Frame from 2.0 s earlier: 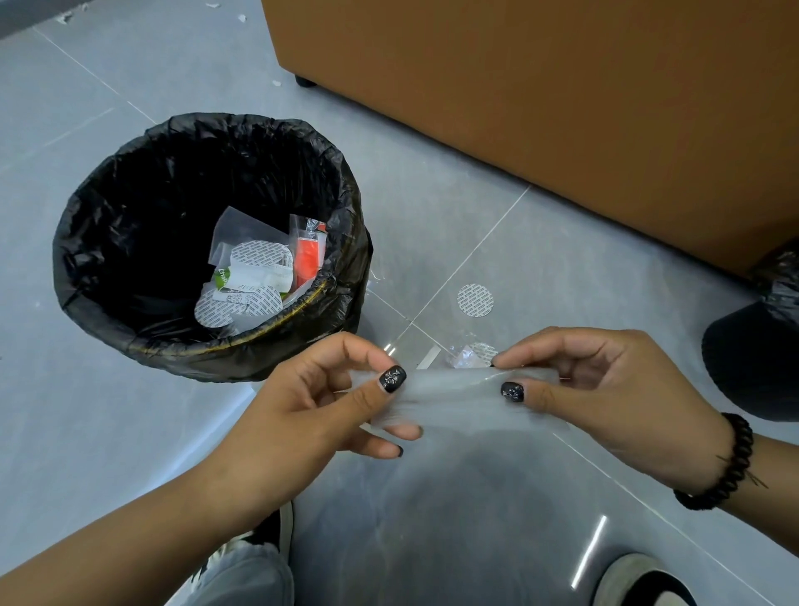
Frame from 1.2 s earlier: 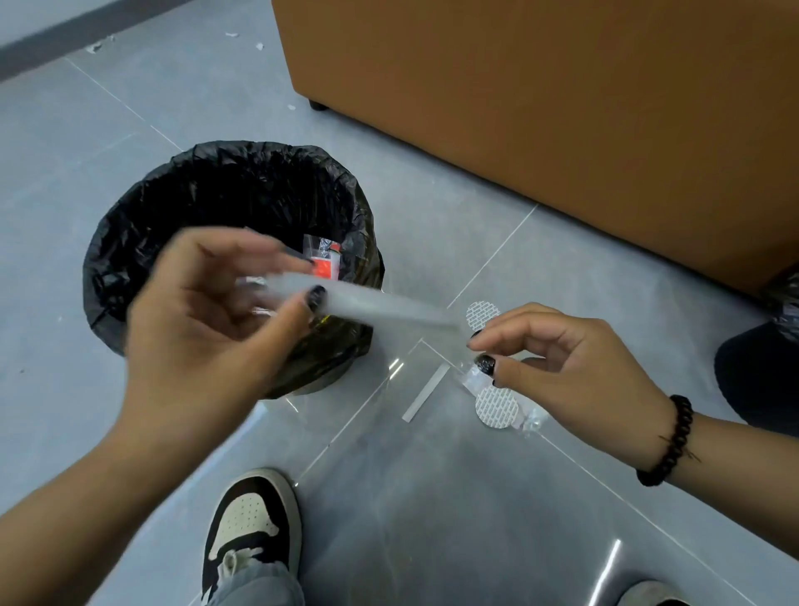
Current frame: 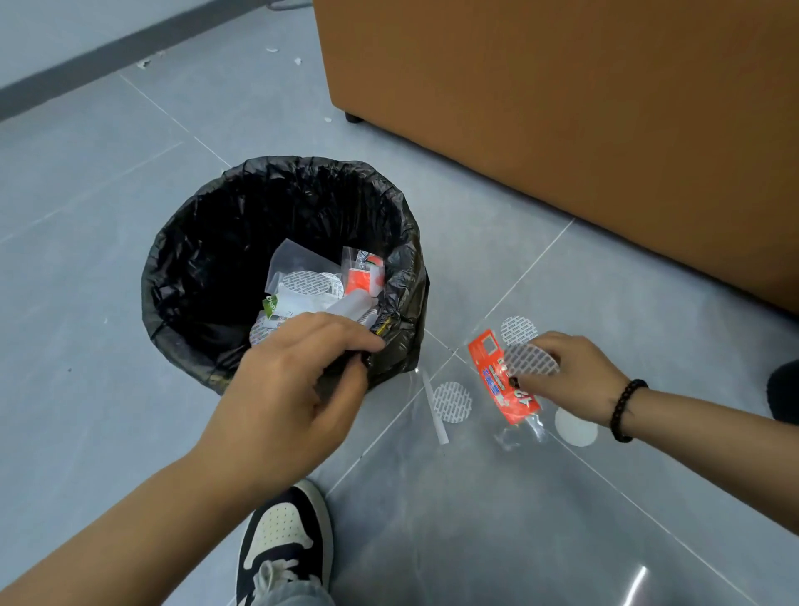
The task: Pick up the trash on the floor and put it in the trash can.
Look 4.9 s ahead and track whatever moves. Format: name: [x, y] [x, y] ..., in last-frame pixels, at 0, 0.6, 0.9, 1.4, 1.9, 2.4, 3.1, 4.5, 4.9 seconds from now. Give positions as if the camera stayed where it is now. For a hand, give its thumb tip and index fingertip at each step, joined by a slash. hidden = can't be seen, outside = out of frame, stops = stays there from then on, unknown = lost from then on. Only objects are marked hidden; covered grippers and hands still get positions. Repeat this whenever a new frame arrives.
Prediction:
trash can with black liner and yellow rim: [285, 277] [285, 277] [285, 277] [285, 277] [285, 277] [285, 277] [285, 277] [285, 277] [300, 282]
orange and clear wrapper marked 12: [503, 380] [448, 376] [393, 339] [377, 356] [397, 326] [404, 331] [272, 285] [316, 286] [334, 290]
round printed seal liner: [531, 364] [512, 340] [494, 266] [266, 319] [266, 319] [266, 319] [266, 319] [266, 319] [289, 318]
round printed seal liner: [452, 402] [452, 402] [452, 402] [452, 402] [452, 402] [452, 402] [452, 402] [486, 434] [457, 447]
left hand: [359, 357]/[383, 346] [429, 379]/[407, 326] [371, 348]/[357, 301] [371, 365]/[359, 346] [368, 352]/[342, 304] [359, 325]/[382, 336] [276, 278]/[252, 267] [361, 363]/[360, 344] [358, 378]/[372, 360]
right hand: [515, 379]/[516, 369] [467, 383]/[454, 357] [452, 302]/[440, 297] [374, 240]/[381, 196] [414, 330]/[406, 299] [415, 327]/[422, 316] [455, 326]/[424, 314] [484, 446]/[480, 400] [448, 445]/[454, 412]

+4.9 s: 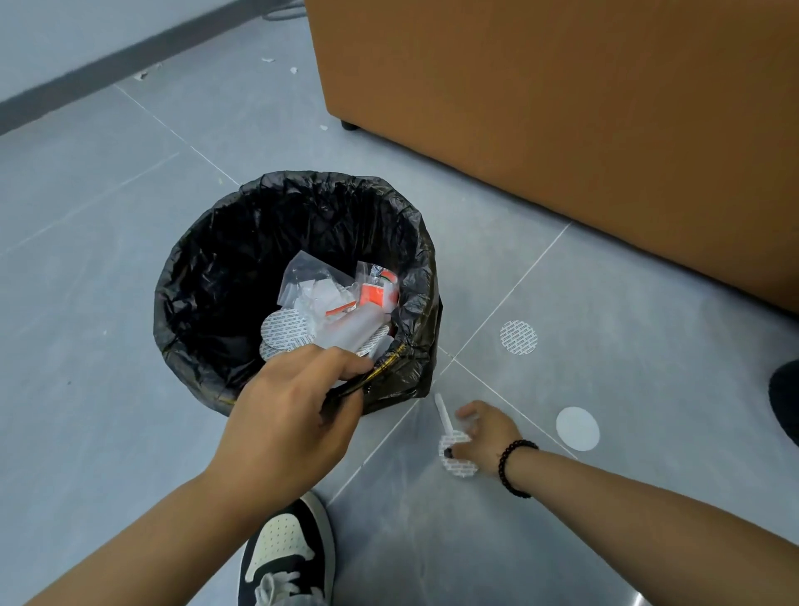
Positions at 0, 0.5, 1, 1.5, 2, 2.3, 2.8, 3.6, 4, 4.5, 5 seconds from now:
trash can with black liner and yellow rim: [297, 292] [302, 294] [300, 293] [301, 295] [312, 296] [316, 295] [319, 296] [321, 298] [318, 299] [316, 300] [329, 312]
frosted translucent plastic bag: [352, 330] [354, 332] [351, 332] hidden hidden hidden hidden hidden hidden hidden [341, 358]
round printed seal liner: [286, 330] [289, 330] [287, 329] [289, 330] [296, 329] [302, 329] [304, 330] [305, 329] [301, 330] [304, 331] [313, 327]
round printed seal liner: [458, 454] [461, 474] [499, 285] [360, 332] [366, 336] [370, 336] [371, 337] [374, 339] [370, 339] [374, 340] [382, 352]
round seal liner with plain white face: [577, 429] [577, 429] [577, 429] [577, 429] [576, 433] [571, 427] [535, 391] [502, 439] [494, 367] [399, 266] hidden
round printed seal liner: [518, 337] [518, 337] [518, 337] [518, 337] [518, 337] [518, 337] [519, 340] [487, 443] [480, 374] [345, 276] hidden
narrow white paper strip: [444, 419] [435, 455] [528, 235] [326, 284] [344, 286] [362, 285] [368, 287] [365, 290] [344, 292] hidden hidden
left hand: [356, 389]/[370, 369] [359, 394]/[371, 374] [362, 396]/[373, 375] [363, 398]/[374, 378] [367, 402]/[374, 384] [368, 402]/[373, 386] [368, 401]/[374, 386] [370, 404]/[378, 387] [370, 408]/[377, 390] [372, 406]/[377, 393] [368, 405]/[371, 398]
right hand: [449, 451]/[454, 418] [467, 464]/[462, 470] [499, 269]/[505, 257] [399, 263]/[379, 234] [551, 423]/[564, 388] [568, 429]/[572, 402] [527, 390]/[523, 354] [495, 439]/[494, 420] [484, 365]/[489, 358] [394, 263]/[390, 256] [402, 271]/[404, 233]

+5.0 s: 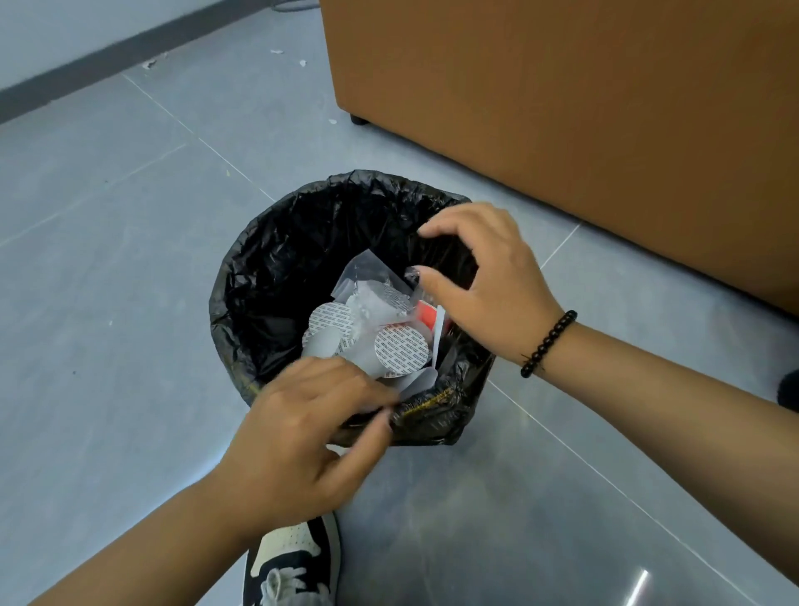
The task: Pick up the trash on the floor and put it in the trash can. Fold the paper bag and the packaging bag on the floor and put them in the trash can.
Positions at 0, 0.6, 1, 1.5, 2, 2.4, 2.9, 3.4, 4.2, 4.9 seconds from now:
trash can with black liner and yellow rim: [352, 307] [447, 388] outside outside hidden hidden hidden hidden hidden hidden
frosted translucent plastic bag: [362, 355] [414, 432] [697, 598] [729, 518] outside hidden hidden hidden outside hidden
round printed seal liner: [331, 322] [412, 375] [700, 522] [734, 442] outside hidden hidden hidden outside hidden
round printed seal liner: [401, 350] [483, 429] outside outside outside hidden hidden hidden hidden hidden
left hand: [385, 403]/[387, 396] [332, 414]/[344, 389] [533, 480]/[550, 418] [584, 383]/[608, 380] outside outside unknown
right hand: [419, 268]/[422, 229] [575, 381]/[551, 367] outside outside unknown

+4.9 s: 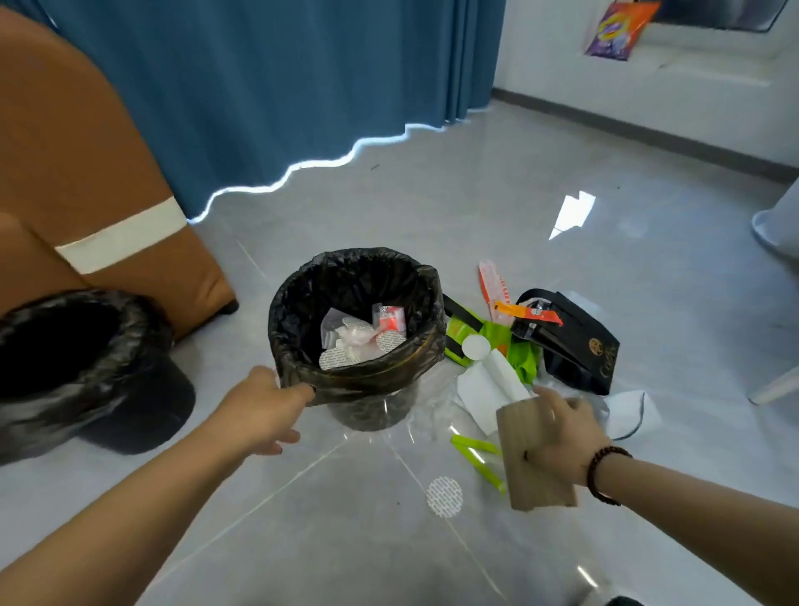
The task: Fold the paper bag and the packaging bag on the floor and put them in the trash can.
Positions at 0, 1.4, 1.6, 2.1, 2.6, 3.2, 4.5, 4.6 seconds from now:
trash can with black liner and yellow rim: [358, 335] [335, 330] stops
rolled brown cardboard packaging: [536, 454] [736, 284] [668, 344] [605, 395] [571, 463] [680, 504] [656, 434] [657, 421]
left hand: [317, 390]/[290, 383] outside [599, 288]/[737, 183] [489, 290]/[549, 277] [520, 349]/[591, 314] [627, 413]/[660, 384] [514, 350]/[577, 272] [530, 329]/[558, 276]
right hand: [522, 453]/[533, 386] outside/[769, 203] outside/[683, 262] [758, 426]/[743, 244] outside/[762, 331] outside/[748, 356] [775, 508]/[695, 366] outside/[717, 339]

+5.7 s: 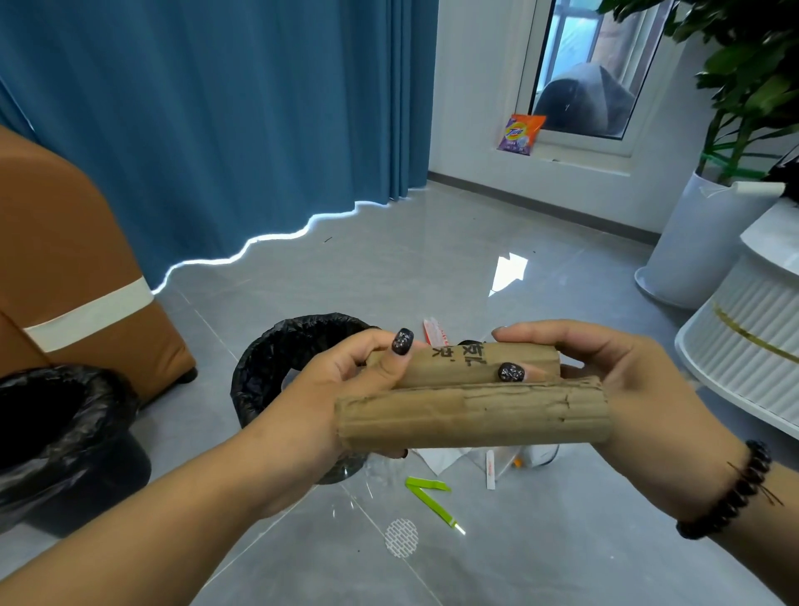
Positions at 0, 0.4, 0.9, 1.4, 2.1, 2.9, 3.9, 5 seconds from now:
rolled brown cardboard packaging: [472, 400] [471, 394] [462, 393] [462, 389] [441, 386] [322, 346] [311, 384] [294, 392]
left hand: [413, 348]/[438, 357] [425, 388]/[429, 353] [409, 360]/[420, 371] [425, 386]/[423, 358] [422, 395]/[416, 360] [316, 344]/[293, 338] [310, 396]/[293, 389] [325, 443]/[337, 418]
right hand: [519, 395]/[492, 344] [517, 365]/[488, 344] [517, 391]/[491, 359] [519, 389]/[482, 353] [489, 392]/[474, 357] [422, 407]/[434, 384] [411, 539]/[414, 518] [396, 365]/[395, 360]

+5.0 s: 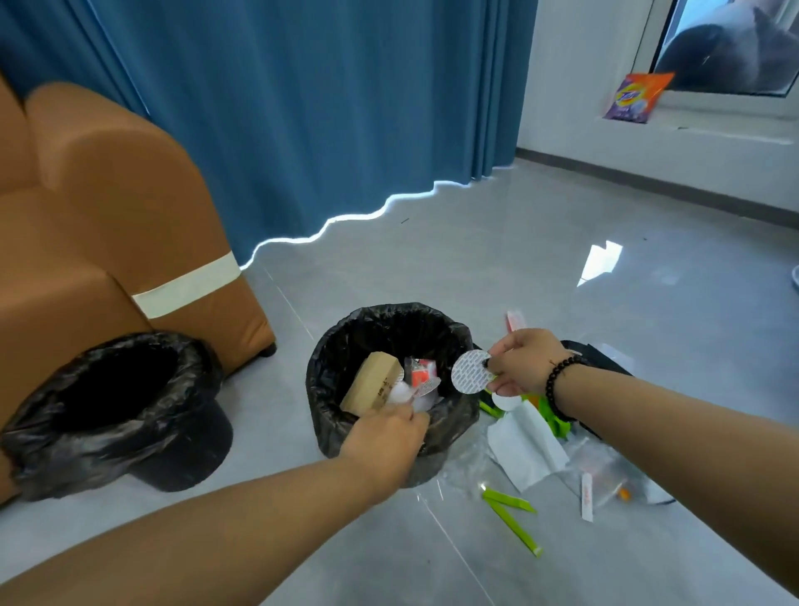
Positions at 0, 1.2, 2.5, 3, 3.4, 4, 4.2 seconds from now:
trash can with black liner and yellow rim: [392, 387] [402, 389] [371, 406] [354, 455] stops
rolled brown cardboard packaging: [371, 384] [389, 391] [369, 380] [359, 394] [346, 414] [298, 484] [298, 484]
black ChaPanda bag: [597, 360] [604, 381] [636, 307] [623, 331] [354, 458] [435, 517] [418, 524]
orange and red wrapper strip: [558, 363] [558, 363] [618, 208] [780, 218] [520, 503] hidden hidden
left hand: [402, 444]/[416, 418] [432, 431]/[443, 423] [404, 445]/[401, 407] [461, 293]/[421, 277] [317, 273]/[359, 249] [439, 322]/[502, 309] [449, 331]/[503, 320]
right hand: [490, 367]/[489, 361] [593, 446]/[601, 397] [611, 357]/[640, 299] [624, 403]/[658, 342] [696, 361]/[732, 279] [576, 404]/[519, 307] [538, 448]/[505, 325]

